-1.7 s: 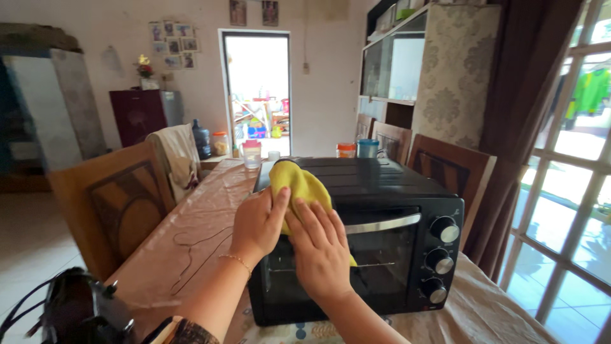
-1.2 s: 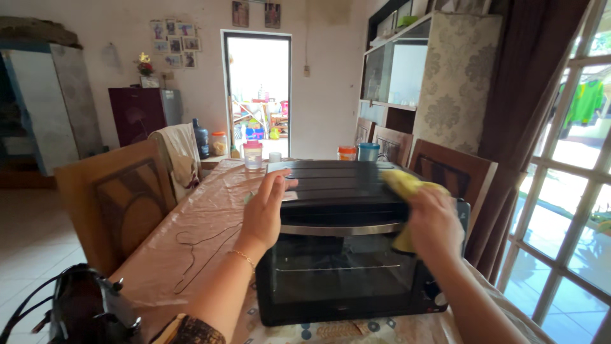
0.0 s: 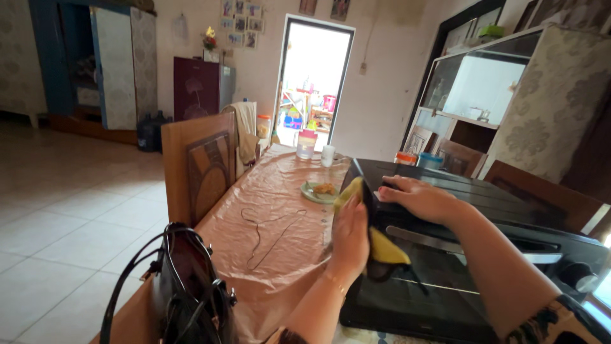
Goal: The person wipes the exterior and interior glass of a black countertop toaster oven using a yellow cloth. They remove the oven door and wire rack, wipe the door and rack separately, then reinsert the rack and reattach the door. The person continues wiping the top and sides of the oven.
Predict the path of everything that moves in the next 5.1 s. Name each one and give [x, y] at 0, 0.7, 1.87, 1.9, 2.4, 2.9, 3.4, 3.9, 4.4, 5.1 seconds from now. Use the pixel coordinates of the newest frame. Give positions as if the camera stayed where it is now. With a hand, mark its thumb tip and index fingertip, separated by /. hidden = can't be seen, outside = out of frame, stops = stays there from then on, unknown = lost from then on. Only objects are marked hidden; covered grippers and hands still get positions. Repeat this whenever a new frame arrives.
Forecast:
yellow and dark gray cleaning cloth: [367, 232] [347, 264] [341, 261] [341, 263] [358, 207] [353, 202] [343, 214] [336, 252] [344, 287] [433, 281]
left hand: [360, 209]/[360, 193] [346, 235]/[341, 222] [354, 242]/[350, 227] [353, 247]/[349, 233] [365, 213]/[364, 198] [361, 190]/[357, 177] [350, 203]/[355, 189] [351, 235]/[348, 227] [334, 268]/[333, 267] [449, 288]/[446, 276]
right hand: [382, 192]/[389, 177] [380, 185]/[387, 172] [386, 178]/[406, 136] [391, 169]/[421, 129] [384, 178]/[416, 135] [376, 189]/[397, 145] [375, 187]/[393, 155] [376, 191]/[392, 160] [414, 171]/[412, 163] [437, 309]/[452, 283]

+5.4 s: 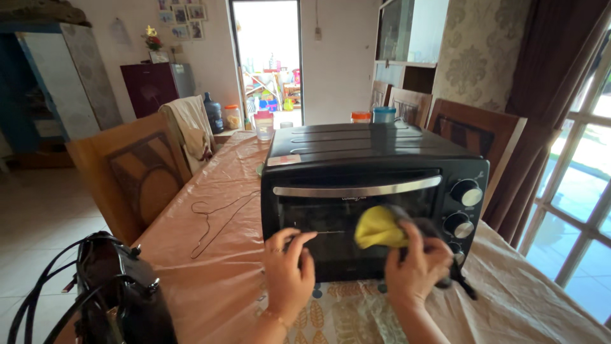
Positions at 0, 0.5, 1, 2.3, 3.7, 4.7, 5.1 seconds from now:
yellow and dark gray cleaning cloth: [399, 234] [389, 231] [364, 251] [374, 257] [373, 288] [387, 292] [413, 290]
left hand: [306, 249]/[313, 233] [304, 267]/[306, 246] [295, 270]/[294, 250] [293, 273]/[295, 257] [290, 271]/[295, 268] [304, 275]/[304, 276] [305, 276]/[306, 277]
right hand: [396, 250]/[401, 223] [390, 255]/[399, 228] [372, 264]/[377, 244] [371, 265]/[379, 247] [366, 293]/[365, 280] [377, 288]/[377, 276] [406, 285]/[403, 270]

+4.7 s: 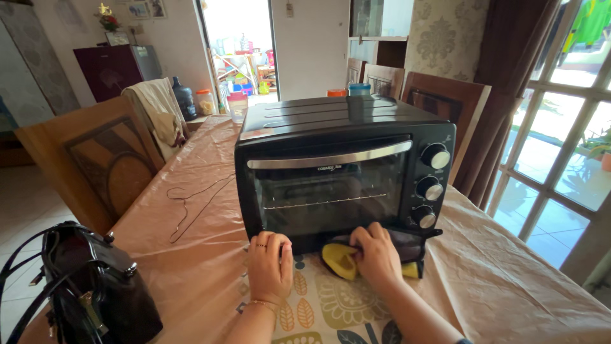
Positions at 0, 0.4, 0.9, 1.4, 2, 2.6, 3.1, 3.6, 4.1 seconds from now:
yellow and dark gray cleaning cloth: [368, 255] [392, 251] [378, 250] [373, 248] [307, 255] [316, 259] [315, 271] [335, 268] [349, 265]
left hand: [287, 245]/[287, 246] [287, 246]/[289, 247] [285, 245]/[286, 247] [284, 244]/[284, 246] [247, 240]/[239, 231] [245, 244]/[238, 236] [266, 243]/[260, 237] [279, 250]/[277, 244] [282, 251]/[282, 246]
right hand: [358, 252]/[358, 242] [386, 248]/[382, 234] [378, 251]/[379, 231] [379, 252]/[377, 234] [314, 257]/[307, 241] [288, 275]/[277, 266] [307, 269]/[297, 261] [329, 264]/[318, 258] [345, 260]/[332, 254]

